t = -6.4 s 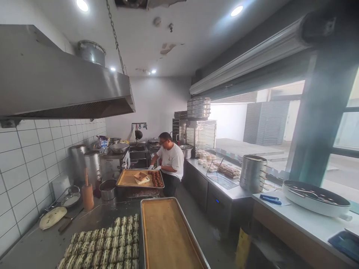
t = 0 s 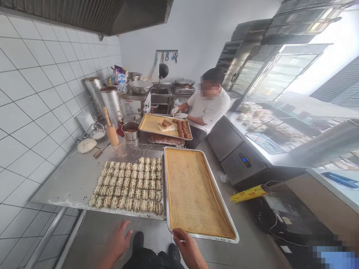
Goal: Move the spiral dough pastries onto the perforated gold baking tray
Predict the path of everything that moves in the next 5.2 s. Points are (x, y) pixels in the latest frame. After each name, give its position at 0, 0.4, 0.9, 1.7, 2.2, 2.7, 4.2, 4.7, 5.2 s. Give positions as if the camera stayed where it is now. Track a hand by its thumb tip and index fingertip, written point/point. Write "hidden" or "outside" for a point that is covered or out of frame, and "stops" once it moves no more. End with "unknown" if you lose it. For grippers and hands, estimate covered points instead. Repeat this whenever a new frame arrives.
row of spiral dough pastries: (147, 206) (147, 206) (141, 204) (142, 204) (144, 206) (145, 206) (200, 227) (198, 224) (198, 224)
right hand: (176, 236)/(172, 233) (162, 228)/(160, 223) (159, 215)/(161, 204) (150, 213)/(154, 200) (151, 212)/(152, 200) (152, 212)/(151, 201) (221, 226)/(215, 215) (160, 207)/(160, 195) (154, 200)/(156, 190)

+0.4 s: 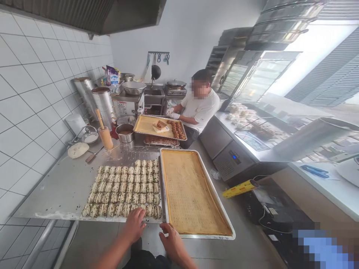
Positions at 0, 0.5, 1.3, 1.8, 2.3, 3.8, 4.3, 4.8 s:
row of spiral dough pastries: (147, 211) (140, 210) (141, 209) (142, 211) (143, 210) (199, 227) (197, 224) (197, 224)
left hand: (145, 223)/(147, 210) (153, 213)/(157, 206) (135, 217)/(139, 203) (138, 218)/(140, 205) (140, 216)/(142, 204) (184, 225)/(182, 214) (155, 202)/(157, 194) (141, 199)/(147, 191)
right hand: (163, 233)/(160, 227) (159, 219)/(160, 207) (149, 218)/(152, 204) (150, 217)/(150, 204) (151, 216)/(150, 205) (219, 225)/(212, 215) (159, 210)/(159, 198) (152, 204)/(154, 193)

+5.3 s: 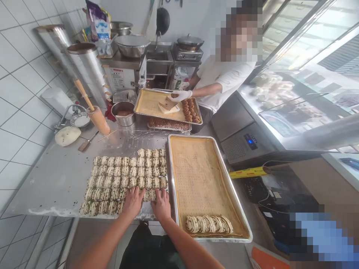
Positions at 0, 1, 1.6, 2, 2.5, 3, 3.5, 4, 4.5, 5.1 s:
row of spiral dough pastries: (149, 195) (170, 207) (204, 208) (204, 206) (206, 204) stops
row of spiral dough pastries: (151, 182) (151, 182) (151, 182) (151, 182) (149, 183) (153, 185) (149, 187) (149, 197) (177, 195) (196, 190)
left hand: (138, 198)/(144, 190) (170, 215)/(171, 202) (205, 214)/(209, 200) (191, 212)/(192, 198) (157, 187)/(161, 179) (145, 187)/(152, 179) (138, 188)/(145, 182) (145, 200)/(149, 186) (180, 198)/(181, 185) (199, 193)/(198, 180)
right hand: (155, 202)/(155, 190) (181, 216)/(178, 202) (226, 219)/(219, 199) (228, 212)/(224, 200) (163, 189)/(165, 178) (158, 193)/(159, 179) (156, 194)/(153, 181) (157, 201)/(153, 187) (193, 198)/(189, 186) (225, 196)/(221, 181)

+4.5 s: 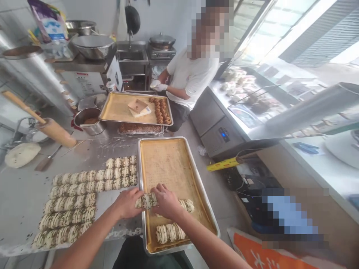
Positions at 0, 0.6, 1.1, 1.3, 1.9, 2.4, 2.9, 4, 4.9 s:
row of spiral dough pastries: (147, 201) (169, 191) (175, 188) stops
row of spiral dough pastries: (120, 183) (120, 183) (117, 182) (123, 180) (117, 182) (117, 192) (139, 184) (166, 169) (166, 169)
left hand: (141, 208)/(144, 193) (164, 198)/(163, 185) (127, 183)/(131, 175) (123, 182)/(128, 177) (105, 186)/(112, 178) (112, 198)/(116, 183) (133, 190)/(137, 178) (130, 175)/(132, 167) (112, 176)/(114, 166)
right hand: (154, 207)/(151, 193) (189, 197)/(185, 182) (131, 187)/(133, 175) (129, 184)/(131, 174) (121, 188)/(120, 177) (122, 197)/(121, 183) (146, 190)/(145, 178) (146, 181)/(143, 172) (126, 177)/(127, 164)

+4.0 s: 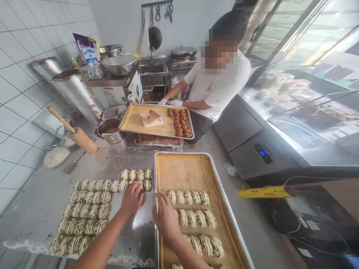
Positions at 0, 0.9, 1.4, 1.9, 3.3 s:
left hand: (143, 194)/(145, 185) (124, 191)/(128, 180) (124, 200)/(129, 183) (132, 194)/(137, 183) (140, 187)/(139, 175)
right hand: (159, 206)/(157, 193) (138, 194)/(140, 180) (135, 200)/(136, 183) unknown

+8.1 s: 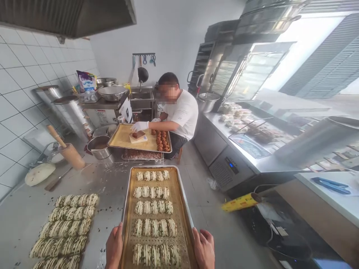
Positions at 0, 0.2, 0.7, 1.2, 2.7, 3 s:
perforated gold baking tray: (154, 217) (143, 231) (140, 223) stops
row of spiral dough pastries: (156, 255) (156, 255) outside outside stops
left hand: (121, 226)/(123, 232) (111, 225)/(111, 235) outside outside outside outside
right hand: (195, 230)/(192, 234) (180, 230)/(179, 237) outside outside outside outside

